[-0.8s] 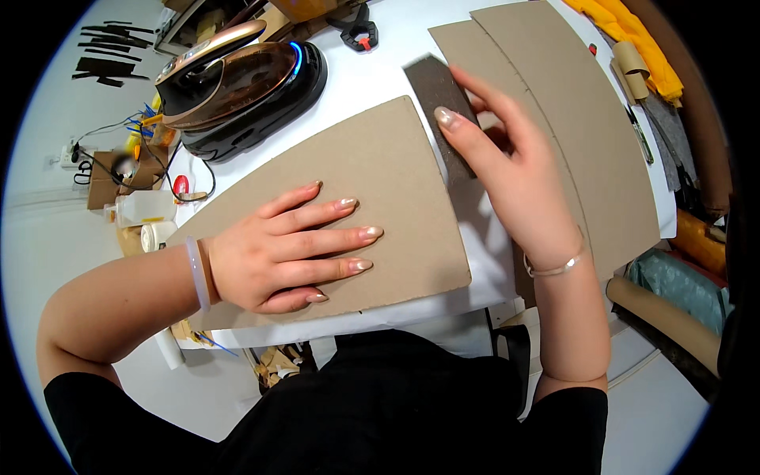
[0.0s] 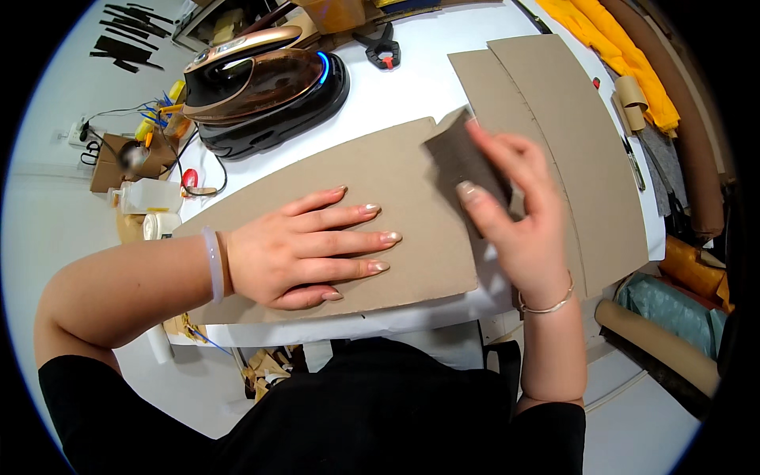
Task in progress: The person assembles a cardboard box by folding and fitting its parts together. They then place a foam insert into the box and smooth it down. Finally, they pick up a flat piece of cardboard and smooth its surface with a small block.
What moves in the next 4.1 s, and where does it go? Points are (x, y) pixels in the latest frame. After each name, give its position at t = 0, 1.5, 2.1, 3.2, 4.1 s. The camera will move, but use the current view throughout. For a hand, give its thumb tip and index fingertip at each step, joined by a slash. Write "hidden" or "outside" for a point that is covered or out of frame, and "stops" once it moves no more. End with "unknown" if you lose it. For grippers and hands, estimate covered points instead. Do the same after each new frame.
dark sanding block: (467, 166) (492, 201) (469, 212) (492, 252) (494, 274)
right hand: (469, 190)/(475, 133) (488, 218)/(494, 171) (480, 232)/(486, 179) (482, 281)/(505, 220) (474, 302)/(504, 268)

